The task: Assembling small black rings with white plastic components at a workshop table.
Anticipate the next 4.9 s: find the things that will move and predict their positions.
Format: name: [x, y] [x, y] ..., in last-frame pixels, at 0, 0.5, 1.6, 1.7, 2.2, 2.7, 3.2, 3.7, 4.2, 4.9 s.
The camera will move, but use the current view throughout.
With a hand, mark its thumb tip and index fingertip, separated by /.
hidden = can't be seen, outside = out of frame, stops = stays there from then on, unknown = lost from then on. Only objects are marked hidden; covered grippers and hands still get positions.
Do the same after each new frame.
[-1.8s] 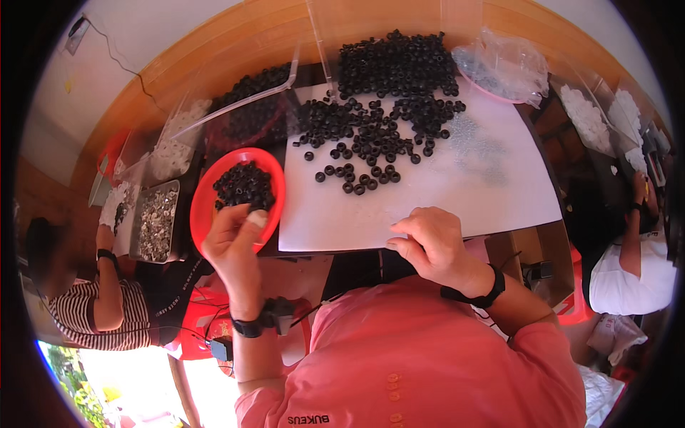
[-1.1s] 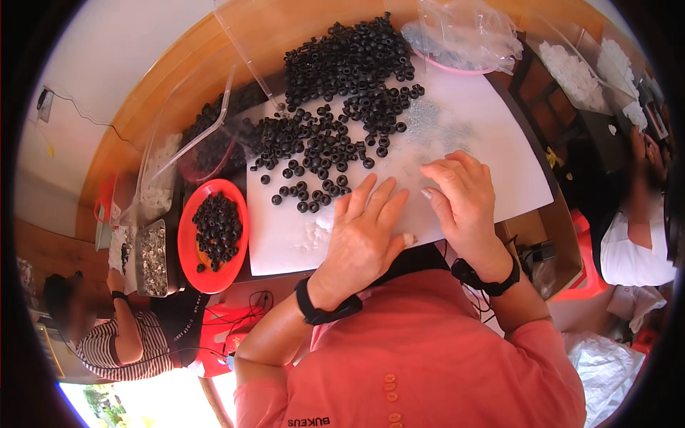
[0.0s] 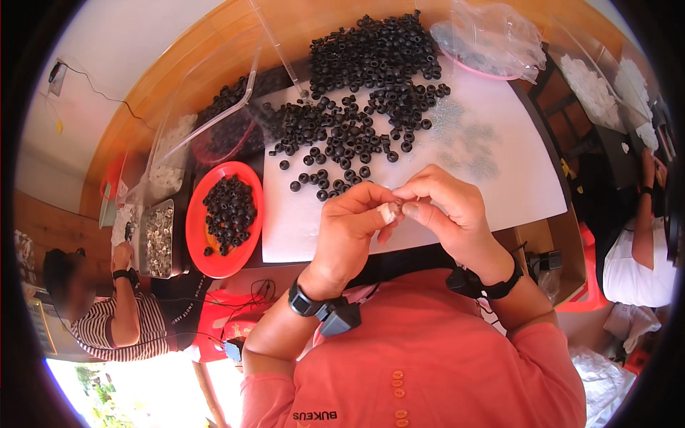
black round plastic cap: hidden hidden [356, 218] [361, 222] [353, 235] [349, 234] [329, 228] [340, 227] [345, 229] [314, 201]
tiny metal spring: hidden [371, 224] [375, 220] [367, 219] [358, 232] hidden hidden hidden hidden hidden
left hand: [394, 208]/[396, 201] [357, 224]/[358, 223] [352, 226]/[352, 211] [361, 233]/[355, 217] [357, 246]/[356, 228] [350, 244]/[352, 230] [329, 237]/[332, 222] [338, 235]/[341, 222] [344, 238]/[347, 225] [316, 209]/[317, 194]
right hand: [410, 203]/[405, 193] [381, 224]/[382, 217] [384, 217]/[384, 212] [376, 218]/[374, 215] [364, 229]/[363, 227] [367, 239]/[347, 232] [391, 230]/[375, 212] [403, 181]/[388, 160] [384, 184]/[382, 154] [334, 183]/[324, 169]

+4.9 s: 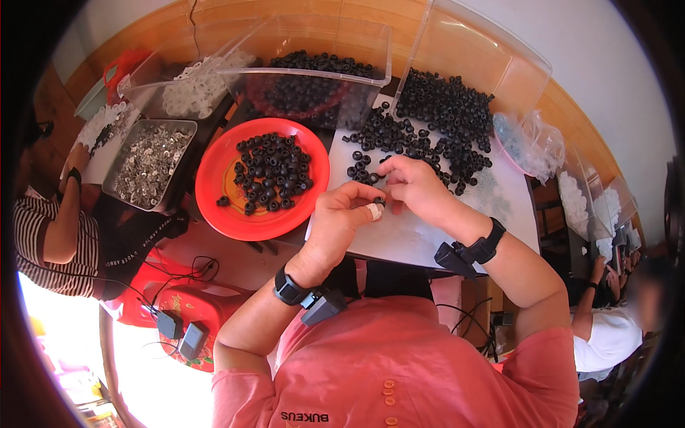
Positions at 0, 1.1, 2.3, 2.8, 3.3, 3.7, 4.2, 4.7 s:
black round plastic cap: [379, 201] [401, 227] [404, 234] [403, 235] [400, 229] [398, 225] stops
small black plastic ring: hidden hidden hidden [403, 193] [406, 195] [409, 196] [403, 220] [403, 222]
left hand: [379, 209]/[383, 197] [398, 233]/[402, 222] [398, 244]/[407, 231] [395, 245]/[408, 232] [395, 237]/[403, 223] [394, 232]/[403, 217] [395, 232]/[400, 220] [391, 231]/[396, 220]
right hand: [390, 193]/[382, 177] [398, 176]/[394, 169] [411, 188]/[404, 180] [410, 188]/[410, 187] [413, 194]/[410, 193] [414, 200]/[414, 194] [408, 222]/[411, 217] [408, 228]/[413, 222]

